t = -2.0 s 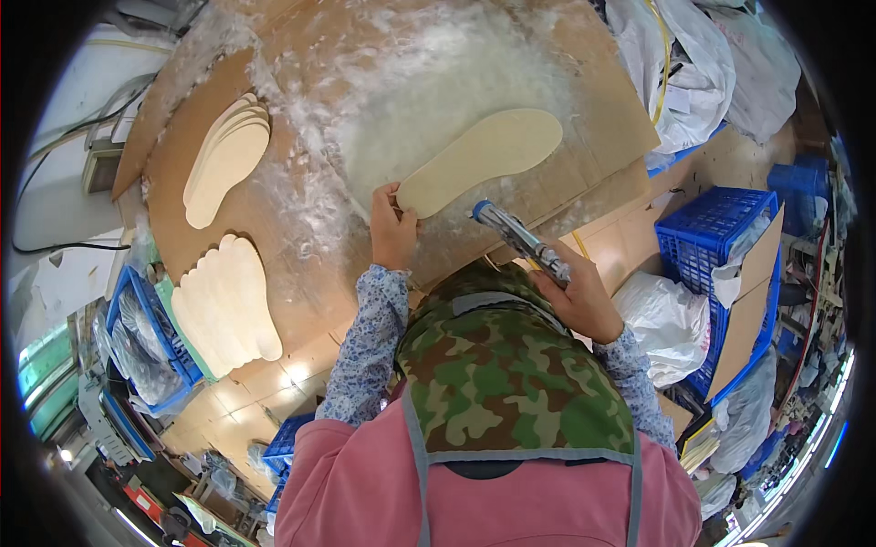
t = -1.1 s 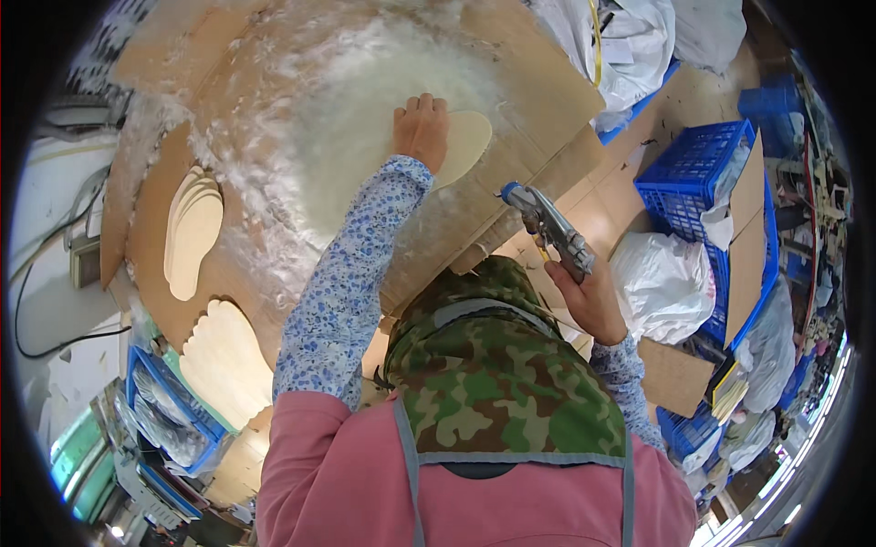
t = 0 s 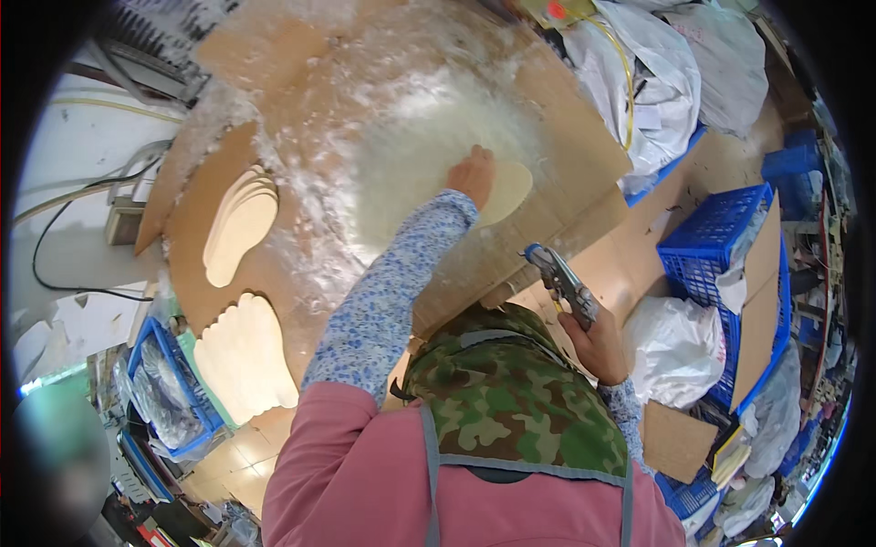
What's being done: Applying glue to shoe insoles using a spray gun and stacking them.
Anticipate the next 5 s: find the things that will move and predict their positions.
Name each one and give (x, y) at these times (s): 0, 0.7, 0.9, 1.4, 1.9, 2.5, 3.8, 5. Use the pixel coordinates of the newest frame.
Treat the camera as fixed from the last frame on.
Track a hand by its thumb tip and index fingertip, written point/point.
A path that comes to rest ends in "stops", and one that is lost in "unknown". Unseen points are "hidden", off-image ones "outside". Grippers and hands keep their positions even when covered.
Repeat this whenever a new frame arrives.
metal spray gun with blue nozzle: (563, 282) (488, 279) (468, 283) (477, 271) (518, 237) (557, 233) (505, 277) (573, 230)
beige shoe insole: (501, 191) (501, 191) (501, 191) (474, 207) (467, 210) (464, 209) (466, 208) (457, 208)
left hand: (483, 166)/(484, 162) (371, 278)/(373, 264) (392, 268)/(388, 255) (401, 265)/(390, 249) (399, 264)/(389, 250) (394, 266)/(386, 252) (399, 266)/(393, 249) (397, 263)/(387, 241)
right hand: (564, 318)/(566, 299) (505, 310)/(501, 282) (490, 311)/(480, 282) (491, 299)/(489, 277) (524, 267)/(528, 247) (558, 262)/(566, 247) (509, 308)/(515, 291) (568, 264)/(574, 248)

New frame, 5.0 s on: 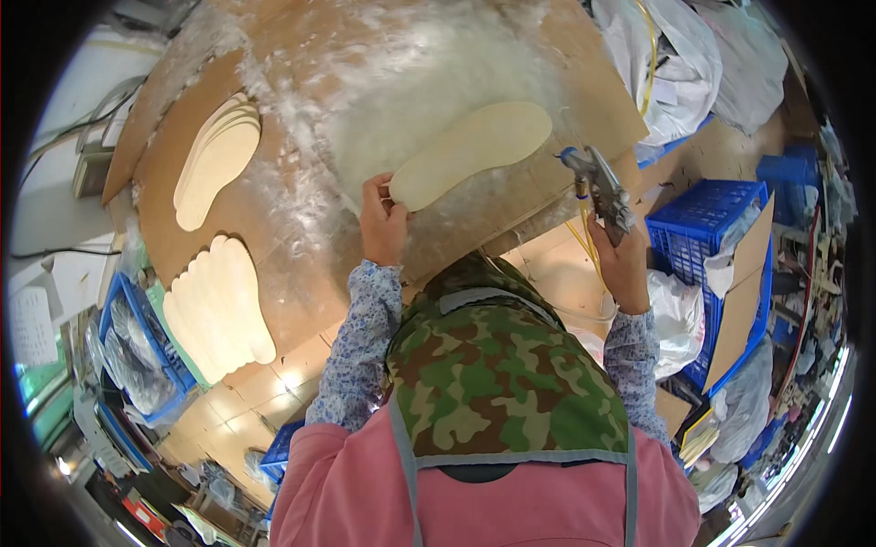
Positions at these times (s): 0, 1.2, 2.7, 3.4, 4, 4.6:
metal spray gun with blue nozzle: (602, 189) (547, 187) (509, 238) (528, 207) (583, 188) (538, 221)
beige shoe insole: (471, 149) (259, 300) stops
beige shoe insole: (216, 171) (216, 171) (477, 160) stops
left hand: (400, 201)/(391, 177) (230, 219)/(210, 209) (407, 218)/(394, 190) stops
right hand: (594, 223)/(600, 207) (545, 227)/(548, 212) (526, 272)/(523, 241) (538, 240)/(542, 219) (581, 220)/(588, 203) (545, 253)/(550, 230)

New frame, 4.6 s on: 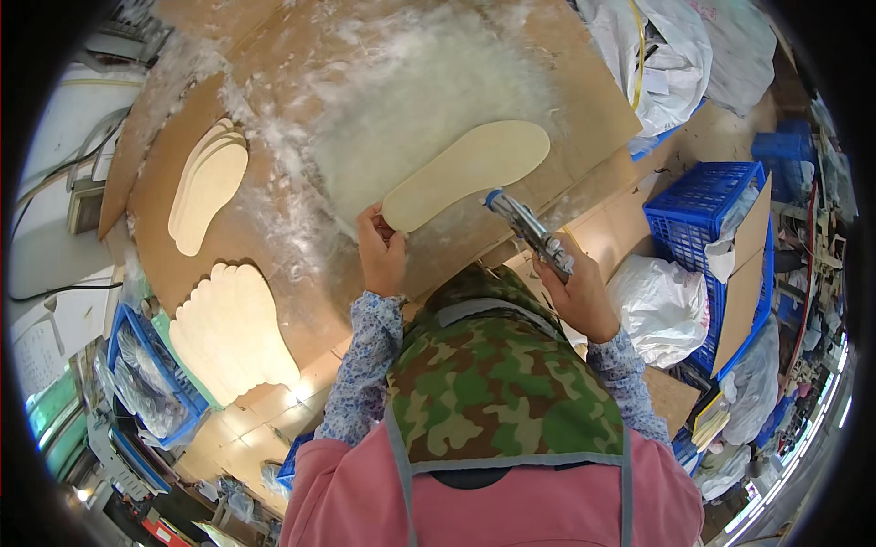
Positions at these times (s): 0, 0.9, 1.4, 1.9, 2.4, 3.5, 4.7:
metal spray gun with blue nozzle: (530, 232) (559, 229) (490, 270) (562, 207) (531, 186) (568, 234) (498, 244)
beige shoe insole: (465, 168) (463, 170) (463, 168) (446, 176) (249, 329) hidden (276, 325)
beige shoe insole: (209, 194) (209, 194) (209, 194) (209, 194) (209, 194) (212, 168) (464, 166)
left hand: (397, 231)/(381, 205) (392, 230)/(382, 207) (390, 228)/(383, 205) (383, 229)/(375, 206) (276, 398)/(253, 389) (177, 231)/(172, 224) (397, 235)/(381, 213)
right hand: (539, 265)/(543, 241) (555, 263)/(563, 249) (503, 304)/(505, 278) (557, 249)/(561, 231) (542, 230)/(537, 207) (561, 271)/(567, 258) (517, 275)/(515, 252)

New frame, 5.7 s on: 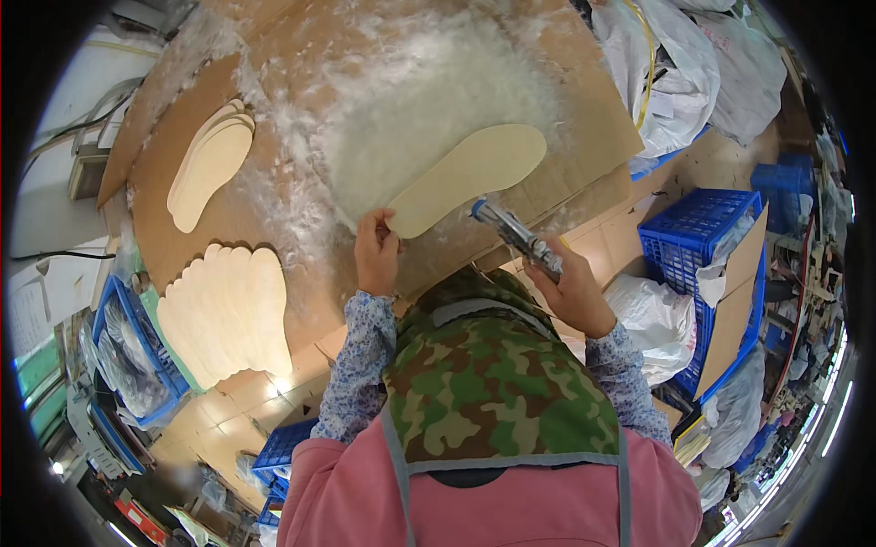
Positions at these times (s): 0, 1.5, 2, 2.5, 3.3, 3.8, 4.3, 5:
metal spray gun with blue nozzle: (519, 237) (518, 257) (561, 229) (564, 198) (595, 125) (614, 95) (586, 97) hidden
beige shoe insole: (467, 174) (465, 175) (459, 173) (275, 296) (298, 298) (292, 308) stops
left hand: (391, 233)/(388, 213) (395, 229)/(384, 209) (394, 230)/(380, 204) (286, 365)/(255, 350) (296, 372)/(292, 363) (310, 387)/(296, 378) (247, 384)/(232, 377) (197, 382)/(200, 370)
right hand: (531, 266)/(534, 245) (526, 291)/(532, 272) (557, 264)/(565, 255) (568, 248)/(565, 234) (596, 159)/(592, 153) (620, 115)/(620, 119) (581, 128)/(589, 109) (326, 323)/(338, 305)

